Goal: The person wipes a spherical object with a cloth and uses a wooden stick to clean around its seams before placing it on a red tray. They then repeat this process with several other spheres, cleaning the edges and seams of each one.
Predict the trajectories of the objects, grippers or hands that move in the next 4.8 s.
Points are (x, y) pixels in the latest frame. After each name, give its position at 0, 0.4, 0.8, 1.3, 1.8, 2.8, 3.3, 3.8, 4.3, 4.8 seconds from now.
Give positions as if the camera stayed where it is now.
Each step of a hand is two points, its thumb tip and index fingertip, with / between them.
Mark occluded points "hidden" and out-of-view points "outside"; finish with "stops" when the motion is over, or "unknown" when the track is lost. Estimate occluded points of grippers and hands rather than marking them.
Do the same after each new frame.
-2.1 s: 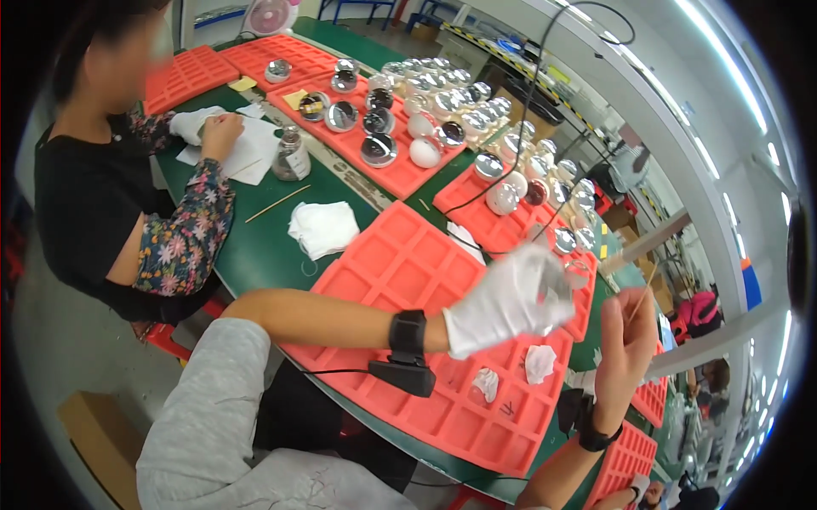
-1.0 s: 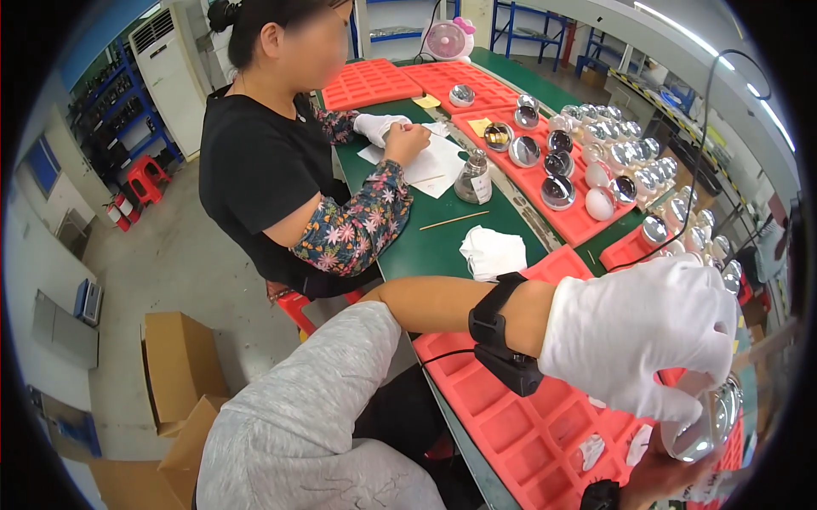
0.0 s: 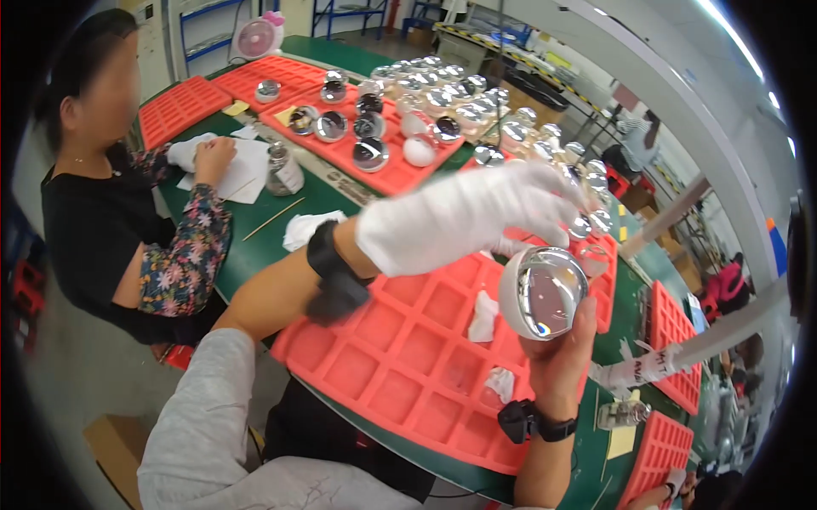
white and chrome sphere: (544, 293) (553, 283) (547, 281) (544, 271) (558, 269) (540, 283) (571, 276) (566, 274) (517, 270) (471, 286)
thin wooden stick: (559, 335) (561, 331) (557, 323) (554, 314) (561, 316) (584, 313) (613, 304) (605, 301) (538, 293) (503, 297)
left hand: (537, 228)/(560, 217) (519, 196)/(558, 186) (537, 223)/(561, 208) (532, 218)/(559, 229) (553, 307)/(565, 242) (512, 333)/(580, 250) (545, 299)/(586, 231) (544, 306)/(582, 234) (389, 137)/(375, 125) (388, 154)/(375, 139)
right hand: (592, 293)/(547, 280) (606, 283)/(538, 271) (598, 280)/(527, 272) (589, 269)/(520, 271) (595, 271)/(531, 267) (526, 315)/(562, 254) (575, 292)/(584, 255) (577, 285)/(570, 270) (535, 276)/(507, 270) (483, 285)/(470, 287)

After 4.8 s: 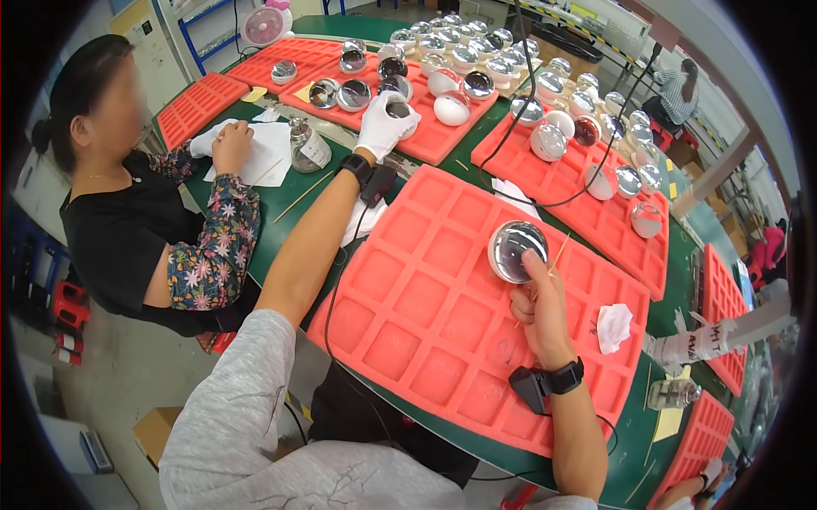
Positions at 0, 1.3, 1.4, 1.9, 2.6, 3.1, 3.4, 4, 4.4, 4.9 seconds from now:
white and chrome sphere: (400, 117) (393, 33) (398, 21) (372, 8) (412, 19) (460, 14) (494, 62) (510, 69) (412, 100) (431, 128)
left hand: (417, 116)/(402, 102) (403, 26)/(387, 9) (390, 4)/outside outside outside (570, 109)/outside (554, 144)/outside (542, 115)/outside (432, 114)/(412, 80) (434, 140)/(433, 112)
right hand: (531, 250)/(517, 252) (516, 250)/(513, 248) stops

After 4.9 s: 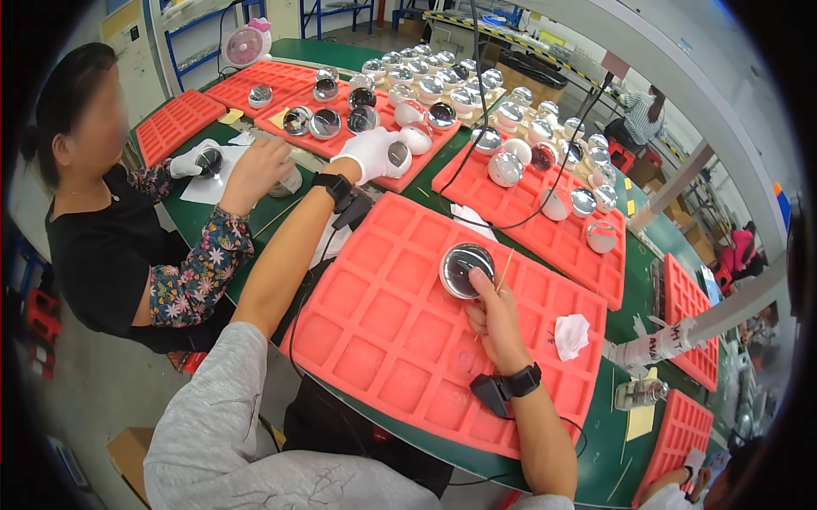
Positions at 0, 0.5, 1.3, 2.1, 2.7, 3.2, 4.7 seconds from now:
white and chrome sphere: (467, 272) (561, 261) (511, 375) (522, 388) (516, 393) (508, 396) (506, 394)
thin wooden stick: (502, 277) (569, 300) (575, 354) (573, 382) (580, 357) (593, 351) (588, 368)
left hand: (399, 170)/(398, 143) (525, 273)/(518, 219) (499, 396)/(538, 362) (508, 419)/(545, 378) (509, 420)/(533, 383) (514, 416)/(528, 390) (514, 412)/(522, 385)
right hand: (476, 270)/(472, 274) (590, 263)/(539, 255) (588, 340)/(560, 351) (640, 355)/(608, 386) (619, 333)/(588, 363) (619, 339)/(577, 379) (622, 353)/(578, 384)

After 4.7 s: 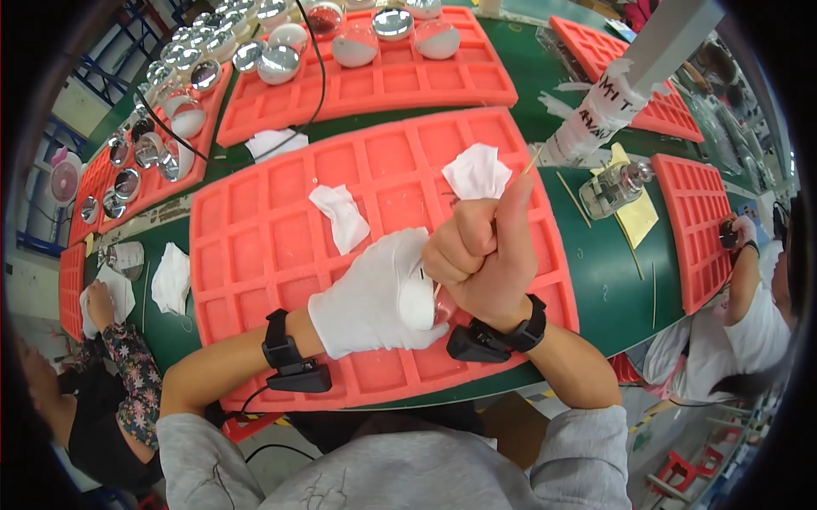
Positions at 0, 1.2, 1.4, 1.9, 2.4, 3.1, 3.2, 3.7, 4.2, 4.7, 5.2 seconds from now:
white and chrome sphere: (423, 298) (431, 293) (430, 300) (432, 288) (432, 285) (427, 288) (427, 288) (426, 289) (423, 298) (423, 298) (426, 287)
thin wooden stick: (492, 217) (495, 208) (498, 224) (522, 201) (499, 293) (469, 291) (469, 292) (472, 286) (473, 278) (462, 289) (469, 285)
left hand: (447, 314)/(436, 275) (447, 302)/(430, 281) (443, 310)/(433, 287) (445, 317)/(435, 271) (444, 316)/(436, 261) (446, 324)/(436, 265) (445, 322)/(436, 263) (445, 323)/(434, 259) (439, 336)/(425, 256) (439, 343)/(440, 266) (429, 332)/(453, 257)
right hand: (534, 165)/(495, 245) (538, 149)/(508, 225) (538, 163)/(502, 244) (494, 206)/(498, 251) (465, 294)/(455, 280) (462, 288)/(457, 277) (465, 288)/(458, 277) (474, 288)/(460, 276) (474, 282)/(468, 270) (461, 285)/(459, 273) (475, 289)/(476, 277)

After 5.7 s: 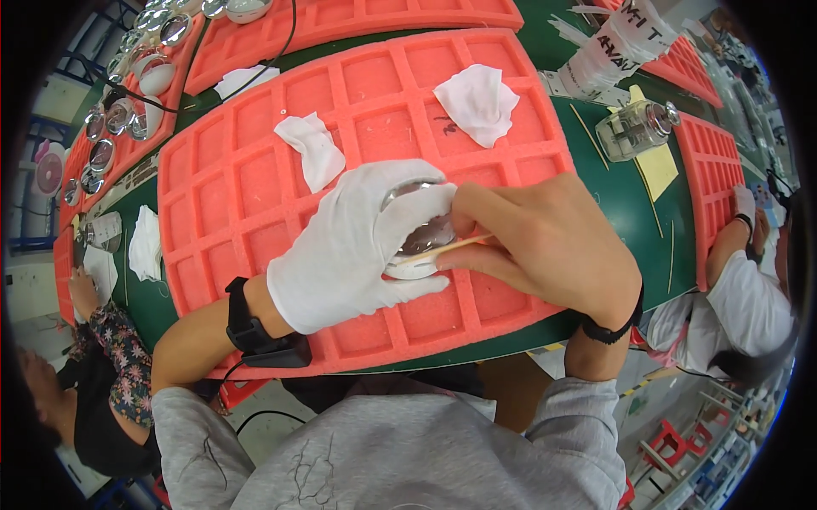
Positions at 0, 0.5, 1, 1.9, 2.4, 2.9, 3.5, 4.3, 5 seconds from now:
white and chrome sphere: (416, 232) (420, 235) (421, 242) (416, 239) (415, 238) (414, 235) (414, 235) (425, 232) (435, 238)
thin wooden stick: (457, 245) (453, 273) (452, 252) (456, 244) (470, 223) (478, 207) (473, 222) (452, 262) (459, 264)
left hand: (424, 281)/(454, 198) (427, 271)/(458, 204) (430, 269)/(461, 171) (433, 272)/(452, 198) (426, 269)/(448, 200) (427, 278)/(442, 197) (429, 273)/(444, 195) (430, 272)/(449, 191) (436, 267)/(442, 197)
right hand: (463, 258)/(475, 225) (478, 263)/(474, 244) (460, 261)/(475, 244) (454, 259)/(446, 252) (460, 256)/(460, 250) (467, 243)/(480, 240) (473, 250)/(484, 241) (459, 267)/(472, 250) (459, 274)/(471, 269)

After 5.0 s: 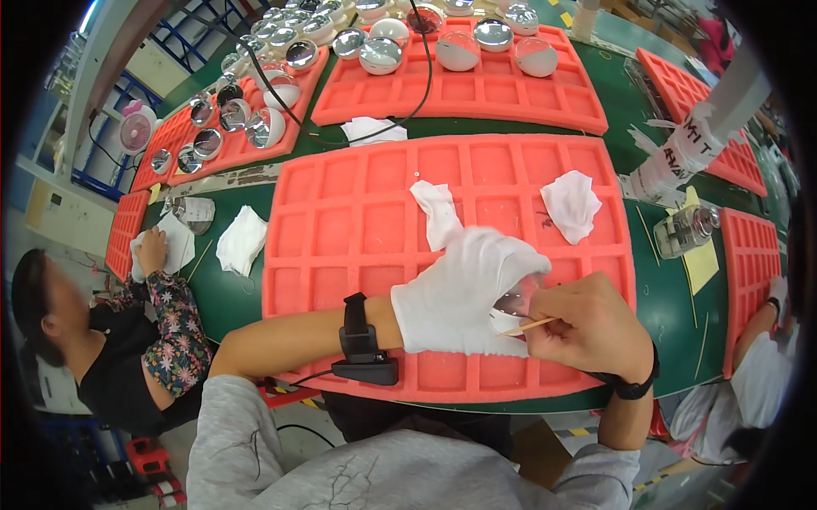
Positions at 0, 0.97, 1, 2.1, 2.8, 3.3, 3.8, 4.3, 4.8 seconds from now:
white and chrome sphere: (518, 302) (505, 300) (505, 301) (517, 307) (515, 315) (508, 327) (516, 306) (510, 330) (512, 313)
thin wooden stick: (536, 324) (584, 278) (581, 278) (525, 184) (538, 176) (573, 195) (569, 197) (534, 246) (567, 183)
left hand: (514, 326)/(531, 270) (504, 333)/(533, 273) (504, 333)/(532, 272) (520, 321)/(514, 304) (520, 316)/(510, 305) (519, 326)/(506, 310) (528, 323)/(520, 301) (520, 335)/(512, 305) (531, 324)/(522, 296)
right hand: (535, 332)/(545, 329) (556, 288)/(574, 304) (554, 290)/(572, 305) (536, 134)/(540, 232) (534, 190)/(542, 268) (576, 159)/(568, 254) (583, 158)/(573, 246) (537, 271)/(533, 314) (574, 181)/(568, 264)

